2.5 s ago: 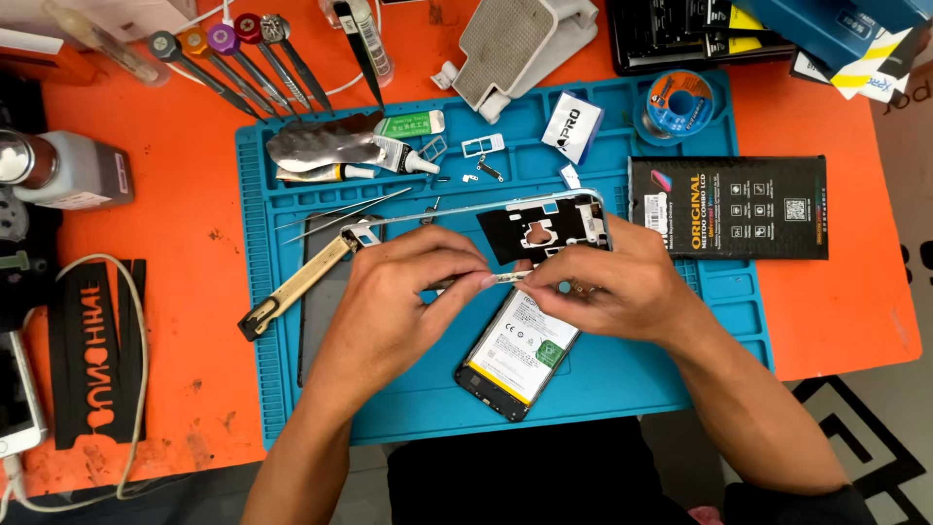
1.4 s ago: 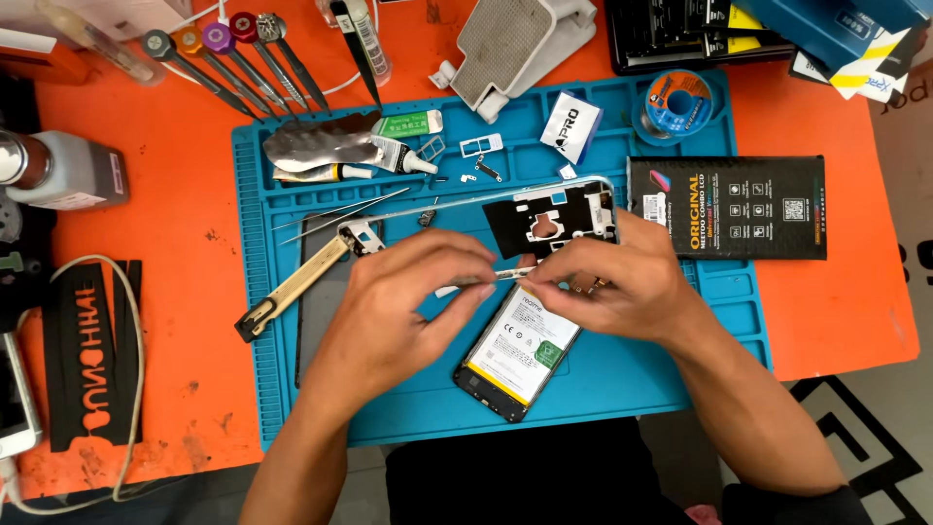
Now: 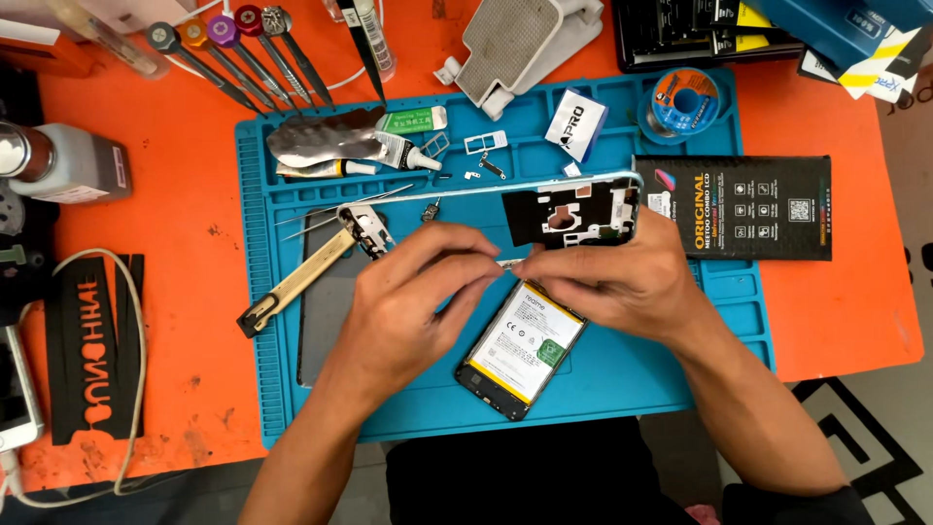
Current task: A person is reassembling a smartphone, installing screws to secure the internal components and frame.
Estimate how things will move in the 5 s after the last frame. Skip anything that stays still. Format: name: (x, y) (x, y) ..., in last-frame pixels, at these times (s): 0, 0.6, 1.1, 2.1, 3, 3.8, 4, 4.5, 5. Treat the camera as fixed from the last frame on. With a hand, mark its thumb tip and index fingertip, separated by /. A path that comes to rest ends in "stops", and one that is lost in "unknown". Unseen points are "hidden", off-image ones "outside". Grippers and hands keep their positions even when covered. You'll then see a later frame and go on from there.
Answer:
white phone mid-frame: (490, 227) (483, 228) (477, 242) (476, 242) (474, 234) (469, 230) (460, 226) (455, 238) (454, 237)
left hand: (489, 270)/(495, 266) (488, 273)/(487, 270) (488, 270)/(491, 272) (491, 272)/(490, 272) (487, 273)/(494, 269) (508, 274)/(510, 255) (510, 274)/(514, 255) (501, 268)/(523, 249) (498, 270)/(523, 256)
right hand: (531, 264)/(522, 269) (524, 271)/(517, 269) (526, 274)/(513, 279) (524, 275)/(511, 283) (521, 271)/(512, 276) (548, 256)/(563, 247) (541, 263)/(559, 248) (548, 253)/(554, 255) (547, 256)/(548, 256)

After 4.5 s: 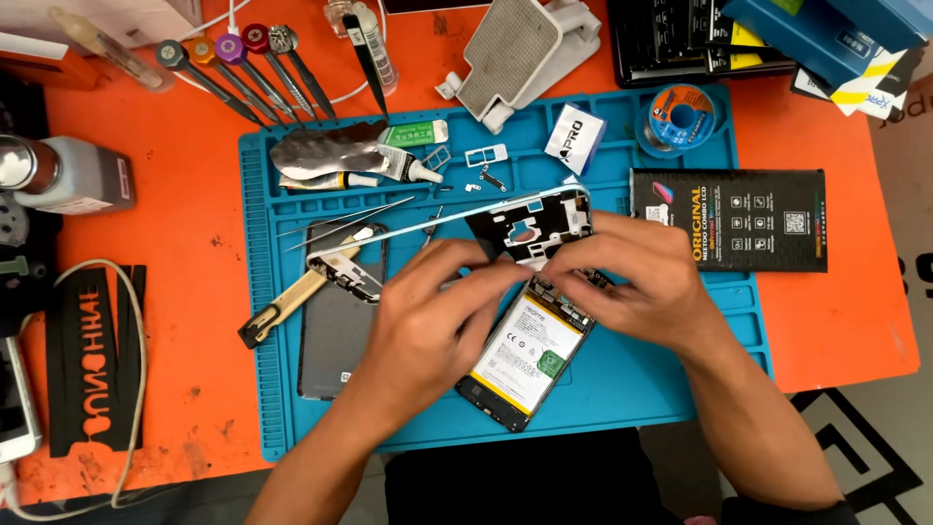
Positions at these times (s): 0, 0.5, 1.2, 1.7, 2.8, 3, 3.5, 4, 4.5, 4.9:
white phone mid-frame: (455, 251) (455, 250) (455, 236) (455, 236) (459, 261) (463, 261) (472, 248) (469, 201) (458, 243) (456, 250)
left hand: (501, 280)/(522, 262) (498, 282)/(523, 269) (501, 283)/(520, 274) (498, 284)/(522, 271) (522, 279)/(511, 268) (522, 277)/(517, 268) (517, 259)/(532, 253) (496, 259)/(515, 242) (509, 265)/(531, 258) (507, 264)/(526, 260)
right hand: (547, 265)/(553, 267) (546, 268)/(548, 268) (540, 276)/(550, 269) (538, 277)/(545, 267) (547, 258)/(566, 254) (547, 255)/(566, 251) (560, 240)/(574, 236) (564, 230)/(560, 216) (551, 250)/(545, 253) (547, 252)/(542, 261)

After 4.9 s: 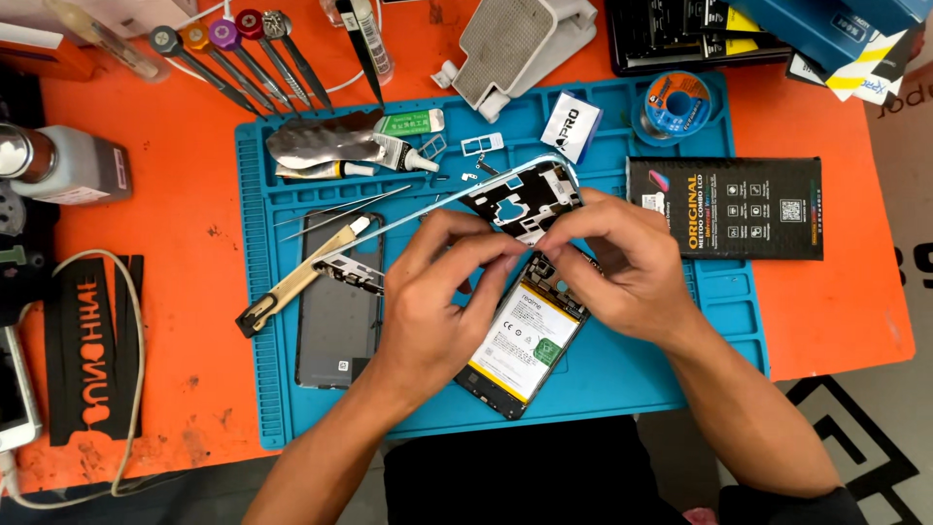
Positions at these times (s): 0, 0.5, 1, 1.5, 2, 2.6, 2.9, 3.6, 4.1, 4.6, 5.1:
white phone mid-frame: (452, 235) (460, 232) (476, 238) (460, 225) (453, 226) (449, 218) (449, 215) (481, 211) (524, 310) (595, 302) (666, 331)
left hand: (503, 249)/(522, 244) (502, 245)/(523, 239) (512, 247)/(533, 238) (500, 245)/(527, 232) (491, 242)/(527, 234) (487, 247)/(525, 237) (488, 245)/(529, 232) (491, 273)/(514, 266) (525, 373)/(499, 273) (589, 357)/(542, 297) (555, 385)/(506, 317)
right hand: (543, 237)/(537, 245) (554, 232)/(553, 233) (549, 230)/(579, 231) (545, 232)/(552, 221) (542, 234)/(543, 218) (544, 232)/(541, 209) (545, 232)/(542, 208) (566, 253)/(552, 233) (603, 334)/(593, 310) (671, 348)/(641, 269) (763, 316)/(669, 242)

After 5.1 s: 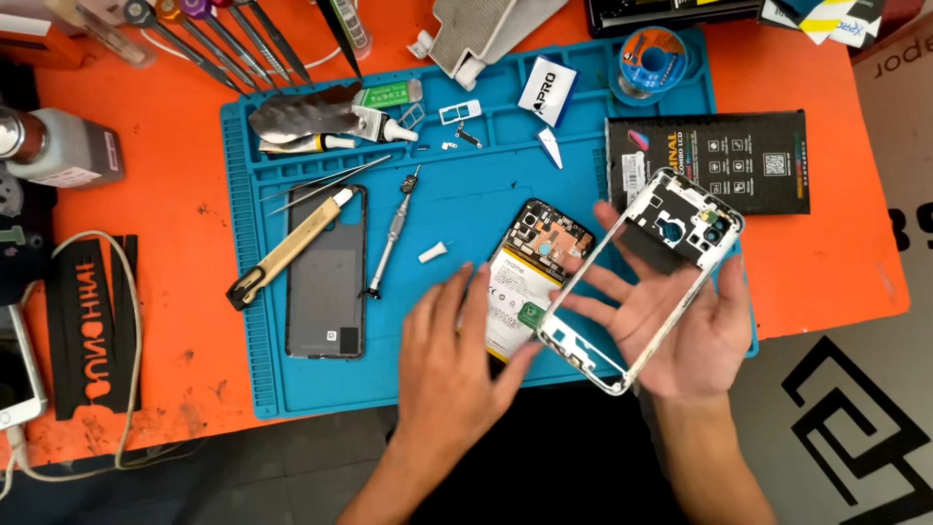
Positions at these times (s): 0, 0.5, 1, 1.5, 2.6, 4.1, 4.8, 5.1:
white phone mid-frame: (641, 280) (644, 299) (647, 315) (628, 301) (579, 287) (537, 289) (541, 294) (553, 291)
phone body with exposed battery: (525, 284) (528, 281) (519, 275) (478, 247) (516, 277) (518, 284) (535, 297) (547, 296)
left hand: (536, 342)/(485, 277) (534, 332)/(487, 255) (511, 301)/(498, 274) (434, 273)/(468, 222) (512, 325)/(496, 243) (534, 350)/(521, 258) (511, 333)/(531, 268) (512, 319)/(541, 276)
right hand: (733, 255)/(642, 192) (744, 261)/(689, 177) (721, 280)/(687, 177) (681, 275)/(662, 164) (581, 290)/(581, 162) (518, 315)/(515, 199) (575, 203)/(561, 182) (588, 204)/(588, 193)

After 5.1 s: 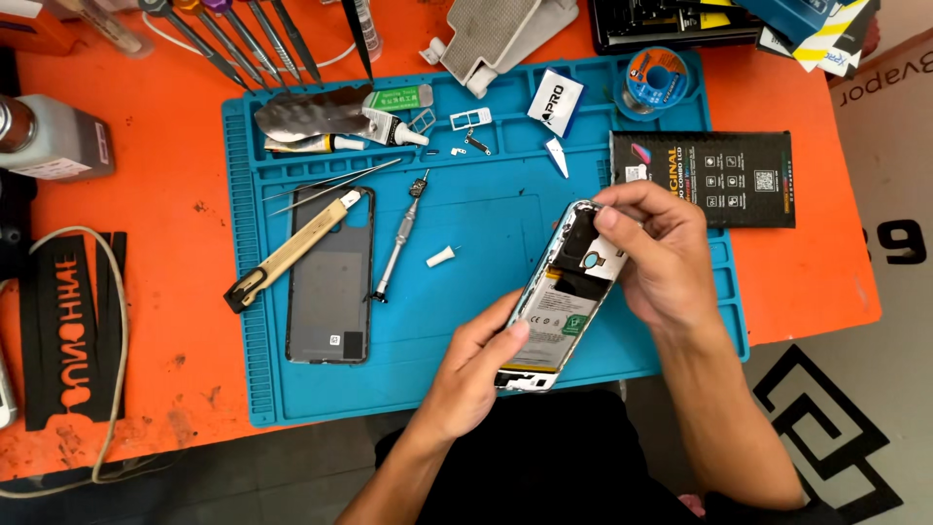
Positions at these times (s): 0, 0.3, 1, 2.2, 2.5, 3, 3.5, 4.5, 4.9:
white phone mid-frame: (563, 298) (564, 306) (553, 344) (546, 339) (542, 334) (579, 304) (578, 293) (539, 294) (539, 290)
phone body with exposed battery: (560, 302) (561, 310) (552, 347) (545, 342) (541, 337) (576, 307) (575, 295) (538, 291) (538, 287)
left hand: (524, 325)/(550, 283) (520, 313)/(555, 296) (541, 303)/(537, 354) (533, 298)/(530, 347) (533, 305)/(518, 352) (515, 331)/(499, 375) (525, 350)/(514, 383) (530, 295)/(525, 339) (545, 312)/(526, 364)
right hand: (598, 214)/(597, 204) (600, 219)/(602, 217) (557, 223)/(540, 239) (563, 231)/(555, 259) (563, 232)/(559, 257) (607, 237)/(623, 242) (626, 214)/(635, 220) (570, 280)/(549, 242) (575, 273)/(562, 234)

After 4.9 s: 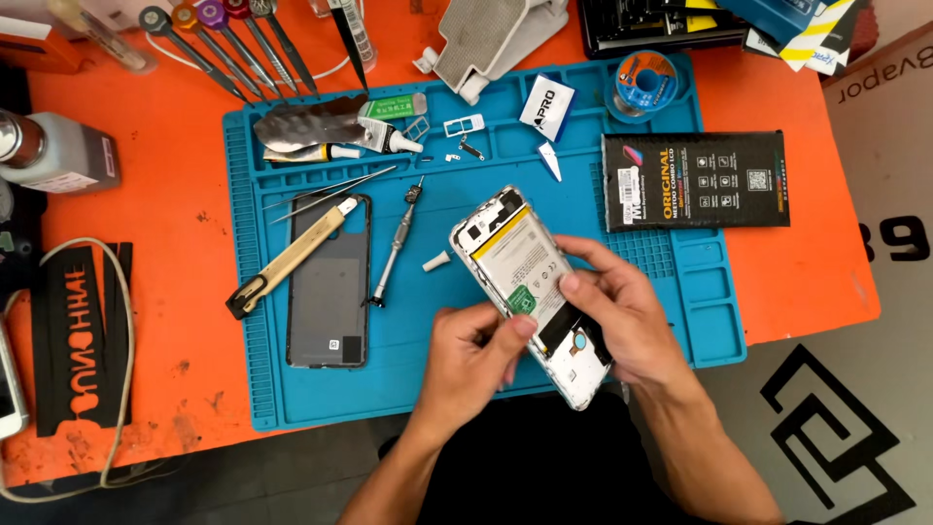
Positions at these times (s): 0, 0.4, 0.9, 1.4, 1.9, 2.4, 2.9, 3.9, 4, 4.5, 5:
white phone mid-frame: (532, 295) (545, 257) (579, 252) (544, 303) (542, 312) (533, 317) (537, 284) (525, 272) (523, 277) (524, 293) (555, 273)
phone body with exposed battery: (531, 292) (543, 254) (579, 249) (547, 301) (545, 314) (535, 320) (539, 287) (525, 275) (524, 280) (525, 296) (557, 276)
left hand: (537, 315)/(519, 367) (587, 372)/(565, 374) (552, 358)/(540, 374) (480, 345)/(493, 320) (428, 282)/(457, 317) (514, 330)/(500, 378) (545, 343)/(547, 328) (478, 308)/(494, 284) (482, 310)/(487, 312) (505, 332)/(523, 303) (587, 380)/(586, 341)
right hand: (567, 277)/(555, 238) (573, 263)/(562, 229) (618, 246)/(630, 210) (609, 269)/(610, 203) (601, 325)/(577, 266) (552, 328)/(553, 273) (560, 278)/(553, 251) (582, 287)/(572, 239) (579, 284)/(567, 239) (564, 282)/(538, 249) (596, 257)/(573, 235)

